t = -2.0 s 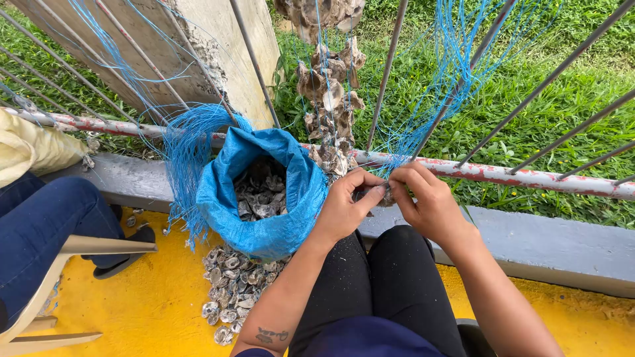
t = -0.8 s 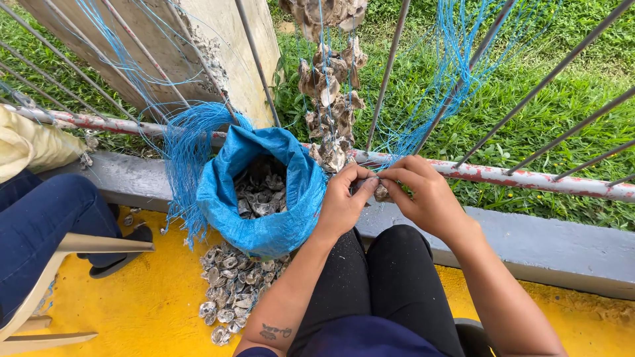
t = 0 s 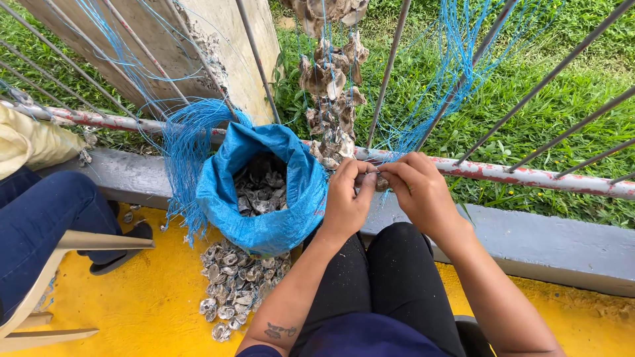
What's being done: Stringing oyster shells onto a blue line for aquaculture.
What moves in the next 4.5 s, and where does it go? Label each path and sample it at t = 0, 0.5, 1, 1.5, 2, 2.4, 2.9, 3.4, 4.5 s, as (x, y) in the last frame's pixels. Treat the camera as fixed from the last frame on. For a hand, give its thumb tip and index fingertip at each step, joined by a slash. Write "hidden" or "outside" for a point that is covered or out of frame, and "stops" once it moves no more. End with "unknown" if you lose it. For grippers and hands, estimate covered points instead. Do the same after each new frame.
oyster shells tied on blue line: (380, 182) (379, 183) (376, 188) (376, 187) (375, 185) (371, 183) (372, 183) (370, 184) (364, 197)
left hand: (375, 174)/(374, 174) (375, 174)/(373, 174) (371, 178)/(373, 178) (372, 173)/(377, 174) (372, 174)/(374, 177) (368, 181)/(368, 175) (366, 180)/(365, 176) stops
right hand: (388, 177)/(385, 168) (389, 176)/(389, 169) (385, 180)/(386, 177) (386, 180)/(390, 174) (383, 182)/(383, 175) (375, 186)/(383, 181) (378, 184)/(378, 179) (379, 177)/(384, 173) (376, 186)/(371, 176)

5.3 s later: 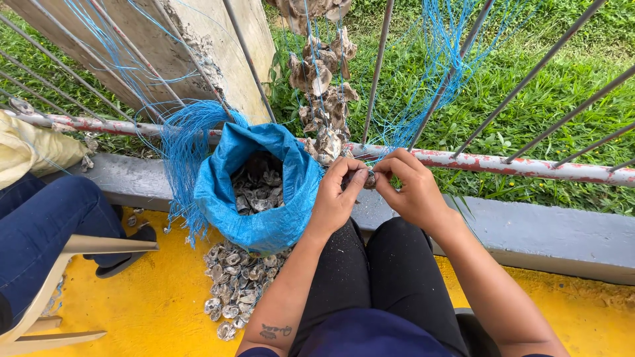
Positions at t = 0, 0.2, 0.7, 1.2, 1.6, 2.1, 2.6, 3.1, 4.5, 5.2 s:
oyster shells tied on blue line: (368, 179) (369, 181) (369, 190) (370, 187) (370, 185) (369, 195) (363, 194) (363, 196) (365, 195) (364, 184)
left hand: (366, 172)/(364, 173) (366, 173)/(365, 173) (361, 173)/(367, 178) (367, 173)/(365, 172) (367, 174)/(366, 173) (364, 174)/(366, 179) (360, 174)/(362, 180) (362, 176)/(360, 182) (362, 181)/(362, 183) (357, 176)/(351, 177)
right hand: (377, 178)/(378, 171) (377, 178)/(378, 171) (373, 183)/(374, 177) (377, 179)/(379, 176) (376, 178)/(381, 176) (375, 183)/(378, 178) (371, 183)/(369, 178) (370, 186)/(370, 182) (370, 187)/(369, 180) (377, 179)/(379, 176)

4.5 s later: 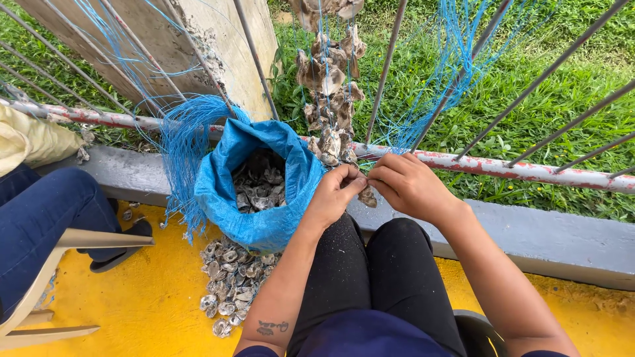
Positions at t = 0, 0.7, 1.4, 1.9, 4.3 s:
oyster shells tied on blue line: (366, 194) (366, 183) (371, 188) (372, 215) (333, 159)
left hand: (365, 180)/(365, 182) (361, 174)/(354, 175) (369, 178)/(368, 178) (371, 185)/(370, 188) outside
right hand: (374, 186)/(373, 180) (381, 178)/(383, 176) (375, 188)/(381, 186) (377, 205)/(382, 204) (383, 244)/(383, 235)

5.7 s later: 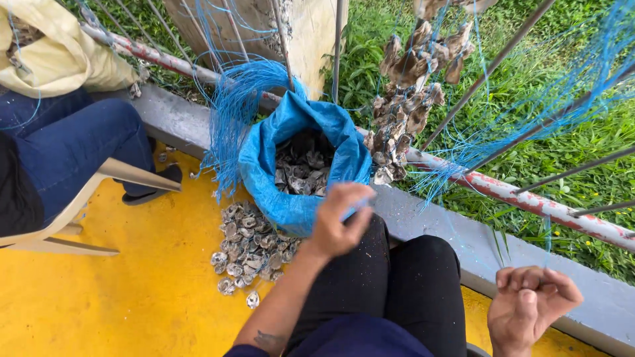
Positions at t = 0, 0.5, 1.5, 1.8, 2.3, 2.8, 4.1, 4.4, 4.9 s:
length of blue line: (456, 238) (439, 253) (450, 233) (451, 231) (453, 232) (454, 224) (384, 204) (382, 205) (378, 208)
pale oyster shell with a hole: hidden hidden hidden hidden hidden (300, 148) (316, 156) (322, 162) (302, 165)
left hand: (364, 205)/(368, 192) (309, 155)/(307, 154) (295, 173)/(297, 160) (293, 173)/(293, 161) (293, 171)/(293, 163) (308, 157)/(302, 138) (300, 159)/(314, 153) (305, 163)/(315, 156) (283, 153)/(304, 165)
right hand: (530, 291)/(543, 278) (457, 283)/(449, 276) (446, 282)/(441, 276) (445, 282)/(440, 275) (447, 282)/(442, 275) (454, 275)/(450, 267) (395, 218)/(395, 214) (395, 218)/(394, 212) (390, 219)/(389, 213)

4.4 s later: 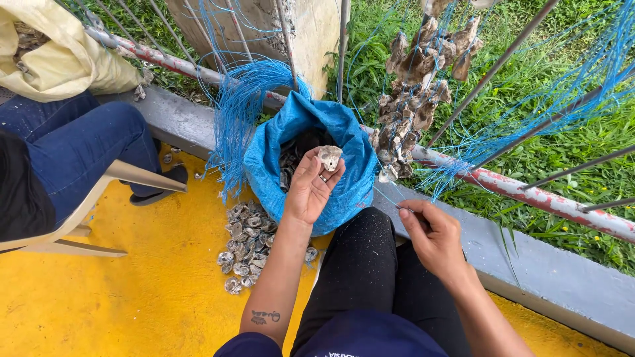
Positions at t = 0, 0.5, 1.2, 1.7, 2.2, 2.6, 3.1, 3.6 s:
length of blue line: (391, 199) (387, 203) (382, 202) (381, 204) (388, 204) (399, 201) (397, 209) (415, 217)
pale oyster shell with a hole: (329, 158) (310, 161) (348, 180) (355, 189) (374, 197) (394, 197) (394, 213) (388, 202)
left hand: (313, 159)/(323, 151) (290, 149)/(311, 161) (349, 195)/(340, 157) (357, 204)/(356, 174) (375, 215)/(367, 167) (404, 223)/(374, 155) (415, 232)/(400, 170) (401, 211)/(394, 192)
right hand: (404, 213)/(403, 207) (400, 213)/(398, 208) (393, 213)/(392, 207) (391, 213)/(389, 208) (390, 209)/(391, 202) (397, 207)/(401, 185) (401, 212)/(401, 207) (430, 241)/(425, 236)

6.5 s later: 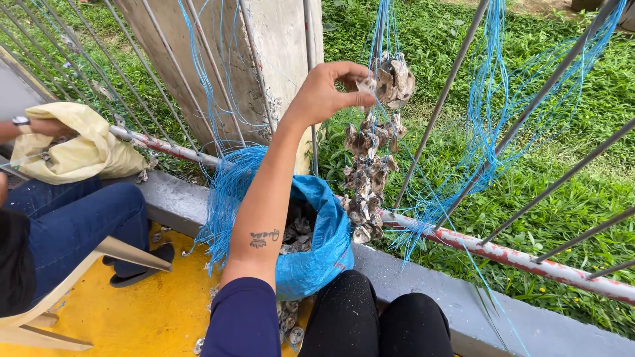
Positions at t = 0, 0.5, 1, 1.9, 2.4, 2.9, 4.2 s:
length of blue line: (446, 220) (465, 212) (449, 266) (384, 96) (388, 86) (382, 89) (382, 198)
pale oyster shell with a hole: (366, 85) (362, 77) (359, 76) (361, 68) (366, 71) (369, 73) (374, 77)
left hand: (374, 105)/(370, 78) (365, 85)/(364, 69) (365, 79)/(362, 68) (373, 79)/(362, 63) (380, 82)/(371, 64) (379, 85)/(370, 70) (373, 81)/(373, 75)

